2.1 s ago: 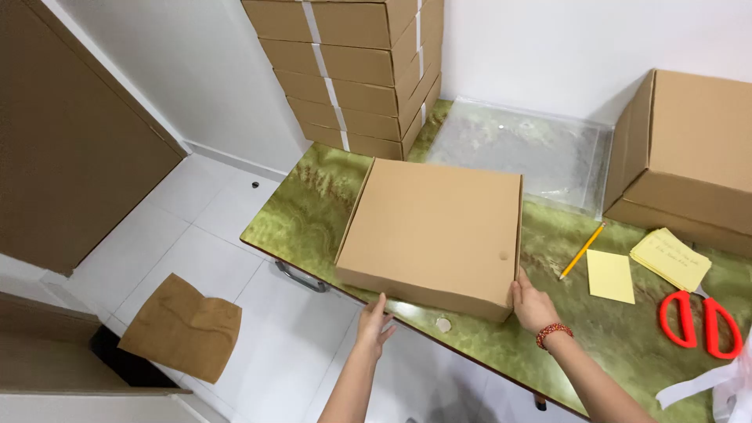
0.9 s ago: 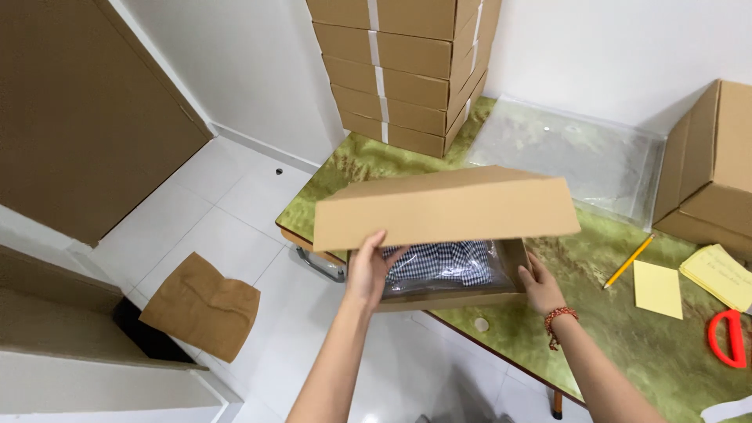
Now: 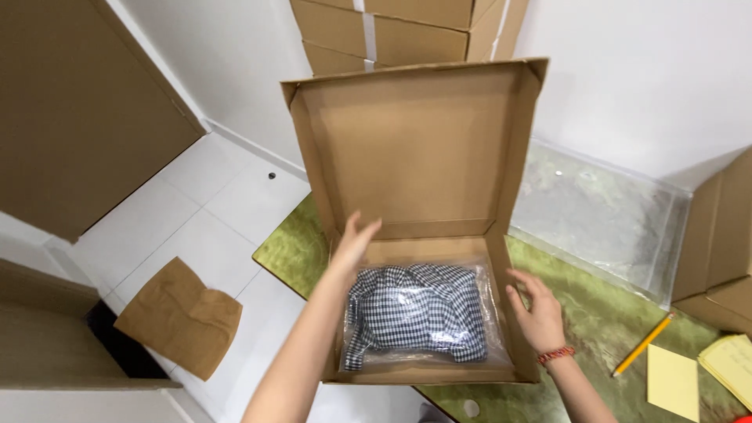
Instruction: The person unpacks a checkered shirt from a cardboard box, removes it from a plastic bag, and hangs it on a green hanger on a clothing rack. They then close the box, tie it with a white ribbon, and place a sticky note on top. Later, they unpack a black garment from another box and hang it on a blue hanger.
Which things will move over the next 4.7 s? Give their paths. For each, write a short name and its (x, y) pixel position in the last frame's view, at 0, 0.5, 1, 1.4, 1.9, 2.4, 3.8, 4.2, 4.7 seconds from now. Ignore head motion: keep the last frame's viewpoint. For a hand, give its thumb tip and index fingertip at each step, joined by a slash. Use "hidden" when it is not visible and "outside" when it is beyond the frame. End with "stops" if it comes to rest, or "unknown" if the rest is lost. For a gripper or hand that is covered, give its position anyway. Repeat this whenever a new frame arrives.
black and white checkered garment: (416, 313) (421, 311) (421, 287) (428, 268) (415, 303) (414, 335) (424, 341) (423, 342) (421, 349)
clear plastic zip bag: (423, 317) (425, 313) (431, 293) (432, 304) (443, 316) (441, 345) (434, 383) (437, 380) (449, 379)
left hand: (381, 221)/(358, 211) (387, 357)/(351, 322) (363, 302)/(361, 294) (309, 275)/(322, 245) (314, 370)/(332, 330) outside/(333, 412) outside outside outside
right hand: (509, 291)/(507, 272) (487, 378)/(470, 305) (490, 297)/(504, 259) (552, 280)/(537, 257) (618, 353)/(577, 333) outside outside outside outside

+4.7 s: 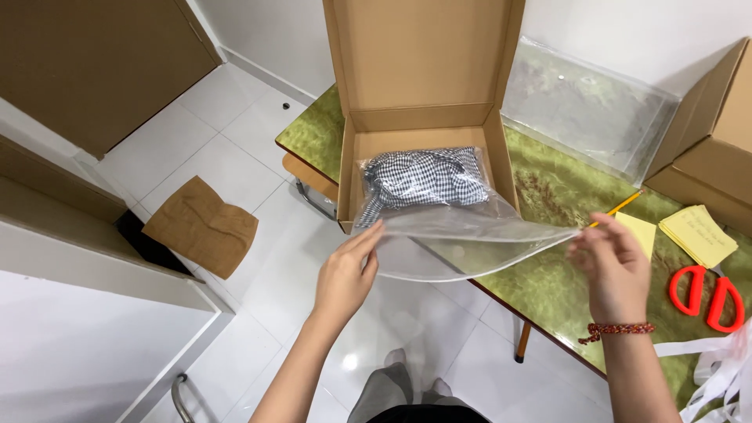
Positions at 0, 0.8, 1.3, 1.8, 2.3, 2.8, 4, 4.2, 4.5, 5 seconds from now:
black and white checkered garment: (423, 180) (423, 185) (425, 175) (423, 175) (424, 167) (491, 218) outside outside outside outside
clear plastic zip bag: (444, 217) (462, 231) (460, 226) (470, 195) (469, 198) (459, 199) (450, 186) stops
left hand: (370, 256)/(386, 227) (388, 260)/(415, 226) (386, 172)/(392, 159) (407, 155)/(406, 164) (398, 120)/(396, 125) (392, 111)/(388, 114) outside outside outside outside
right hand: (584, 237)/(590, 218) (465, 191)/(435, 200) (437, 162)/(454, 183) (436, 147)/(437, 165) (451, 143)/(452, 151) (526, 208)/(535, 227) outside outside outside outside

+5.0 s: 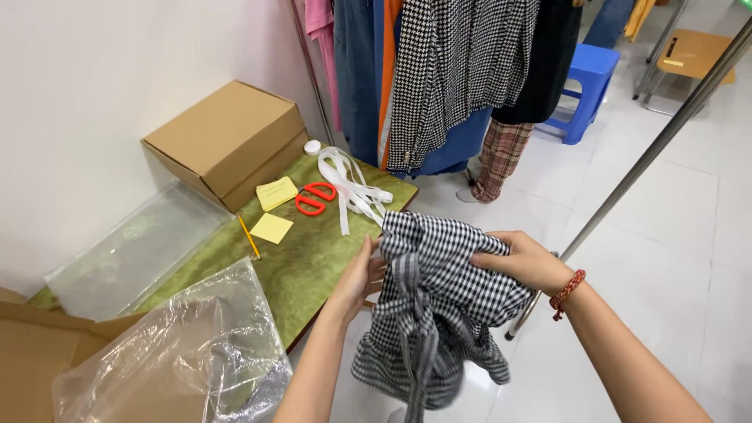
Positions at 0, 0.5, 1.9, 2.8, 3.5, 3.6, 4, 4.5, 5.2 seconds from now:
black and white checkered garment: (437, 300) (463, 280) (462, 288) (490, 270) (521, 268) (534, 265) (543, 262) (541, 256) (542, 251)
left hand: (373, 236)/(381, 242) (386, 260)/(399, 184) (403, 256)/(398, 206) (486, 216)/(485, 221) (492, 240)/(499, 168) (493, 234)/(511, 181) (518, 173)/(534, 167) (540, 162)/(529, 155) (493, 153)/(497, 162)
right hand: (467, 260)/(461, 253) (474, 227)/(470, 246) (509, 223)/(514, 209) (568, 263)/(564, 224) (559, 188)/(544, 204) (574, 182)/(557, 200) (641, 190)/(598, 202) (619, 214)/(614, 204) (699, 204)/(688, 196)

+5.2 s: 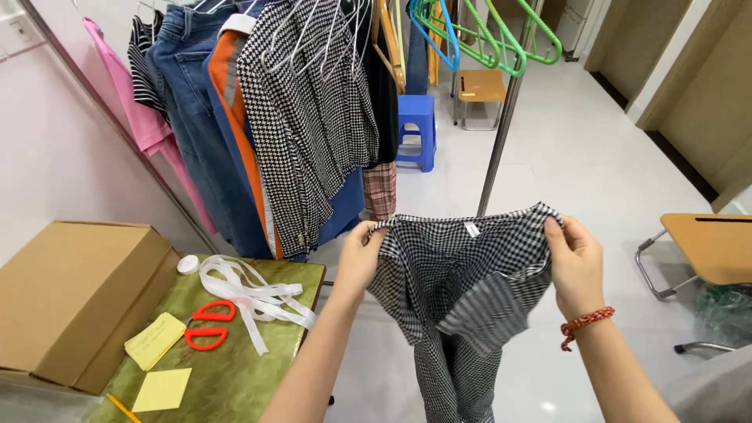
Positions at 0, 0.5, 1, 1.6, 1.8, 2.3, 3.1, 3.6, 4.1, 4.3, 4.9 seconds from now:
black and white checkered garment: (461, 300) (481, 225) (454, 153) (441, 140) (445, 149) (450, 202) (438, 222) (438, 219) (424, 212) (430, 211) (442, 209)
green plastic hanger: (531, 31) (531, 31) (531, 31) outside outside (592, 122) (547, 163) (496, 176) (476, 179) (488, 174) (496, 162)
left hand: (385, 226)/(391, 232) (436, 140)/(437, 139) (458, 97)/(459, 95) (442, 97)/(443, 98) (442, 96)/(443, 99) (467, 134)/(466, 136) (461, 152)/(465, 155) (461, 154)/(464, 159) (424, 153)/(426, 155) (410, 150)/(415, 152) (411, 151)/(414, 155)
right hand: (546, 220)/(537, 216) (577, 167)/(569, 163) outside outside outside (676, 133)/(647, 142) (567, 143)/(552, 165) (531, 147)/(521, 168) (519, 156)/(508, 172) (533, 153)/(522, 167) (544, 137)/(531, 155)

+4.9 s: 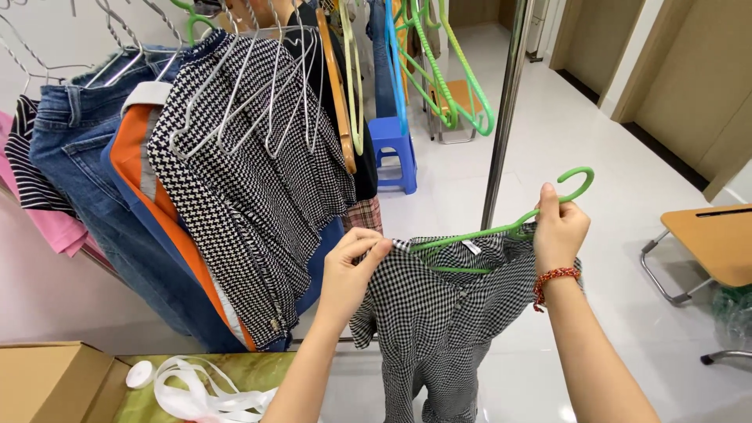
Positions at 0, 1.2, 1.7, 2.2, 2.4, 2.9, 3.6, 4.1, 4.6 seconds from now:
black and white checkered garment: (441, 317) (456, 329) (418, 333) (414, 327) (433, 328) (518, 303) (502, 184) (460, 177) (424, 199)
green plastic hanger: (499, 239) (458, 245) (412, 245) (412, 242) (433, 242) (496, 198) (487, 7) (460, 12) hidden
left hand: (389, 241)/(394, 245) (400, 256)/(402, 251) (356, 258)/(357, 254) (352, 251)/(355, 246) (370, 244)/(373, 236) (408, 212)/(401, 203) (425, 184)/(433, 170) (421, 186)/(431, 176) (338, 314)/(341, 303)
right hand: (548, 188)/(535, 209) (485, 251)/(480, 218) (554, 293)/(586, 297) (550, 249)/(531, 248) (516, 281)/(508, 284) (615, 269)/(586, 255) (519, 79)/(509, 67) (474, 77)/(474, 60) (339, 236)/(330, 238)

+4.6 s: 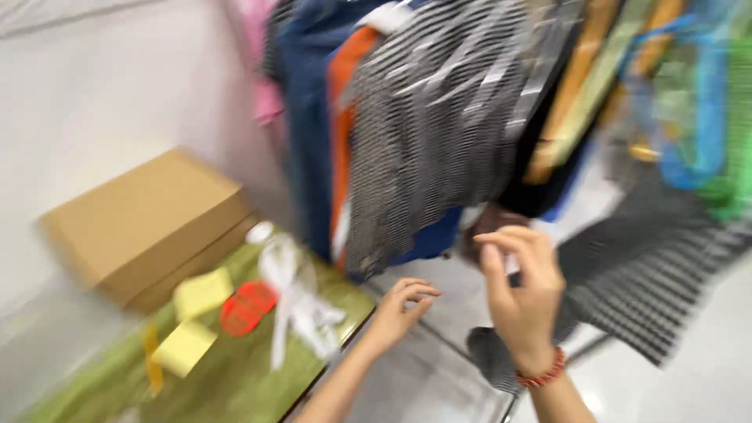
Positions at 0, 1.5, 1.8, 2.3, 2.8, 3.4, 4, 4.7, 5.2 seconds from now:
left hand: (428, 304)/(437, 296) outside outside outside outside outside outside outside outside
right hand: (493, 250)/(481, 245) outside (199, 410)/(198, 407) outside outside outside outside outside outside

